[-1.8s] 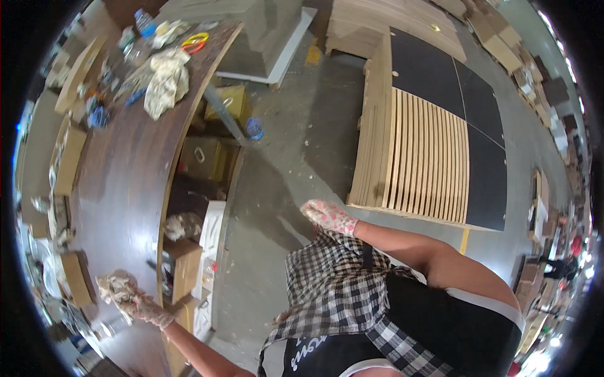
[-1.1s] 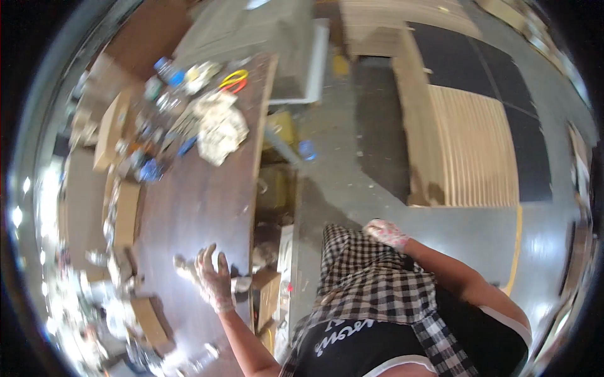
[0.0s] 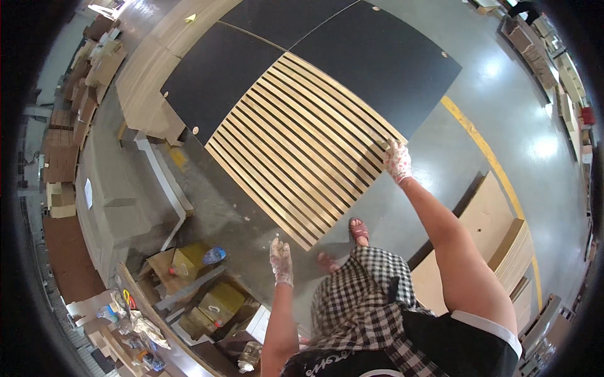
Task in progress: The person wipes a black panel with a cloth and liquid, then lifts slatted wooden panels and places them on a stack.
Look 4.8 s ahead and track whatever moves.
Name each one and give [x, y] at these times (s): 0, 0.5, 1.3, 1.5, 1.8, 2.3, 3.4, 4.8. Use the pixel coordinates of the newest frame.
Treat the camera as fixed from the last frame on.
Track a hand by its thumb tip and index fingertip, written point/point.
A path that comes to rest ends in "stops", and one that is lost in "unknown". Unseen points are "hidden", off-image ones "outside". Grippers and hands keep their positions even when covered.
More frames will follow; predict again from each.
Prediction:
slatted wooden panel: [302, 146] [298, 152] [305, 192] [300, 178] [335, 124] [384, 100] [413, 59] [413, 59]
black panel: hidden [264, 76] [264, 76] [264, 76] [264, 76] [264, 76] [281, 154] [357, 81]
left hand: [285, 245]/[278, 239] [279, 232]/[273, 230] [239, 261]/[239, 258] [241, 254]/[248, 245] [270, 192]/[276, 187] [345, 127]/[354, 127] [305, 242]/[290, 249] [317, 226]/[315, 222]
right hand: [388, 155]/[389, 142] [383, 170]/[387, 159] [389, 189]/[386, 207] [406, 174]/[405, 192] [440, 117]/[435, 130] [463, 67]/[459, 81] [383, 154]/[379, 142] [459, 105]/[457, 121]

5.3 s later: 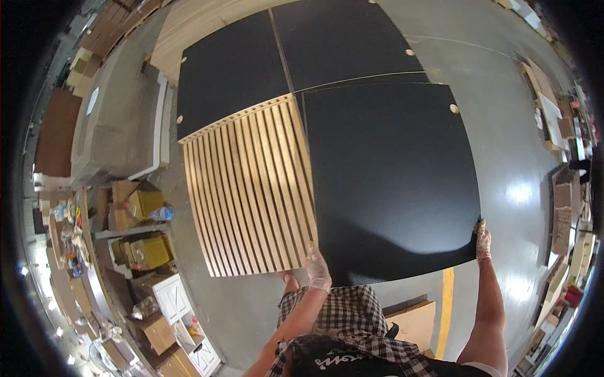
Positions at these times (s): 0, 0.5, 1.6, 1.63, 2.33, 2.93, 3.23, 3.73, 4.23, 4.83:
black panel: [396, 179] [388, 166] hidden hidden hidden hidden hidden hidden hidden hidden
left hand: [315, 247]/[313, 243] [316, 277]/[315, 273] [260, 279]/[256, 274] [255, 277]/[252, 273] [241, 272]/[241, 274] [239, 275]/[241, 273] [240, 273]/[240, 271] [233, 273]/[239, 273] [230, 272]/[239, 272] [239, 277]/[241, 276]
right hand: [483, 219]/[474, 230] [474, 207]/[471, 205] [276, 232]/[281, 228] [277, 233]/[280, 229] [264, 240]/[270, 241] [263, 235]/[267, 235] [265, 237]/[270, 237] [261, 246]/[269, 247] [262, 241]/[271, 242] [266, 252]/[276, 247]

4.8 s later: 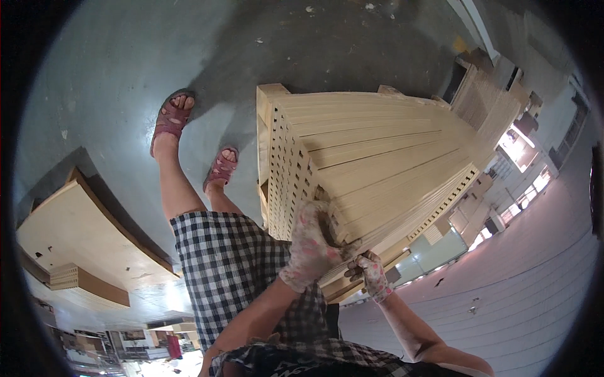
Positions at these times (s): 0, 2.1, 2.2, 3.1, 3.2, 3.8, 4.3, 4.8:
bundle of slatted wooden panels: [392, 221] [374, 192] [378, 195] [348, 169] [342, 167] [334, 170] [346, 207] [375, 261]
left hand: [351, 242]/[327, 208] [240, 130]/[224, 70] [300, 108]/[278, 67] [272, 63]/[248, 57] [260, 60]/[239, 54] [376, 14]/[337, 12] [451, 78]/[406, 47] [478, 204]/[452, 174]
right hand: [359, 256]/[354, 256] [352, 244]/[350, 239] [359, 245]/[360, 243] [322, 239]/[316, 234] [320, 238]/[313, 232] [293, 253]/[269, 244] [310, 280]/[285, 264] [334, 311]/[316, 299]

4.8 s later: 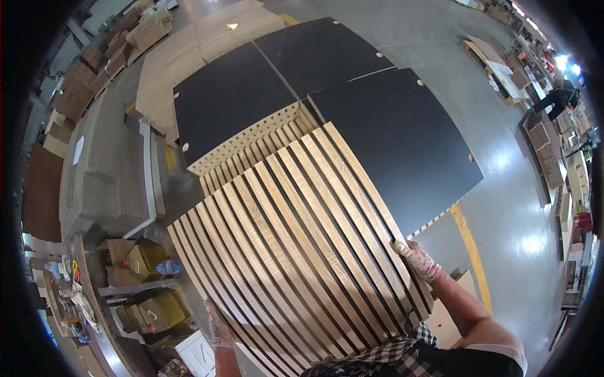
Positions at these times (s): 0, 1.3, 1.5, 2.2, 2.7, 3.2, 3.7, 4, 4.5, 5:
bundle of slatted wooden panels: [297, 250] [358, 158] stops
bundle of slatted wooden panels: [255, 156] [255, 156] [255, 156] [255, 156] [255, 156] [255, 156] [255, 156] [261, 186] [265, 186] [276, 202]
left hand: [203, 304]/[212, 291] [328, 198]/[316, 188] [348, 232]/[338, 222] [288, 295]/[281, 303] [285, 276]/[281, 286] [277, 274]/[276, 286] [272, 276]/[272, 287] [270, 279]/[269, 289] [272, 277]/[271, 285] [275, 288]/[271, 294]
right hand: [392, 245]/[391, 249] [472, 108]/[468, 109] [443, 136]/[438, 131] [318, 281]/[317, 277] [315, 252]/[314, 237] [309, 259]/[308, 252] [303, 262]/[302, 256] [305, 261]/[304, 255] [308, 260]/[309, 250] [313, 272]/[311, 255]

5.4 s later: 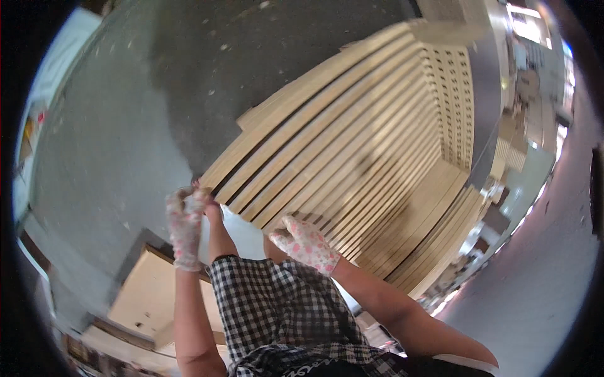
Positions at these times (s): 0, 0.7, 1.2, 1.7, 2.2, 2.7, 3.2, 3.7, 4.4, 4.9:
bundle of slatted wooden panels: [344, 151] [326, 154] [313, 149] [314, 149] [309, 151] [330, 198] [387, 252] [426, 280] [446, 258] [446, 258]
left hand: [201, 196]/[188, 188] [185, 160]/[174, 157] [165, 127]/[162, 136] [167, 122]/[168, 131] [159, 142]/[157, 147] [170, 110]/[180, 113] [138, 200]/[168, 162] [436, 236]/[417, 216] [449, 248]/[447, 233] [307, 282]/[315, 269]
right hand: [272, 236]/[282, 228] [367, 214]/[363, 217] [358, 213]/[354, 217] [350, 212]/[348, 214] [334, 241]/[320, 236] [351, 274]/[350, 259] [376, 333]/[370, 312] [401, 327]/[391, 315] [413, 309]/[409, 309] [392, 305]/[391, 298]

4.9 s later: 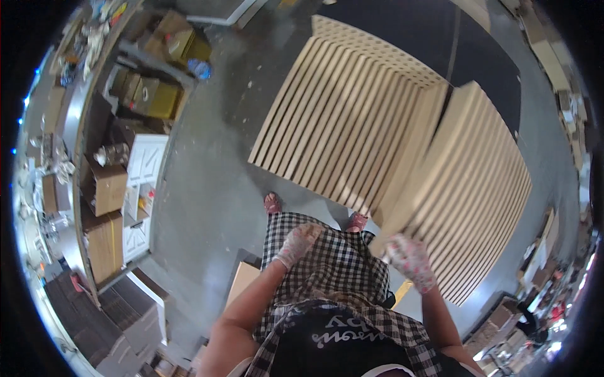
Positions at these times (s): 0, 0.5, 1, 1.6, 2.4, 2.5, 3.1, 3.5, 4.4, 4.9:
bundle of slatted wooden panels: [335, 123] [335, 123] [335, 123] [335, 123] [323, 109] [323, 110] [321, 109] [323, 113] [326, 129] [315, 144]
left hand: [312, 237]/[318, 226] [285, 182]/[281, 181] [301, 169]/[291, 171] [292, 165]/[285, 168] [279, 162]/[272, 161] [278, 161]/[272, 161] [280, 163]/[274, 161] [282, 167]/[272, 164] [268, 179]/[266, 179] [242, 191]/[235, 184]
right hand: [389, 248]/[389, 241] [305, 211]/[307, 215] [293, 159]/[291, 152] [270, 148]/[260, 152] [268, 148]/[259, 151] [269, 148]/[259, 152] [268, 152]/[258, 155] [272, 156]/[260, 158] [281, 174]/[268, 158] [331, 155]/[337, 143]

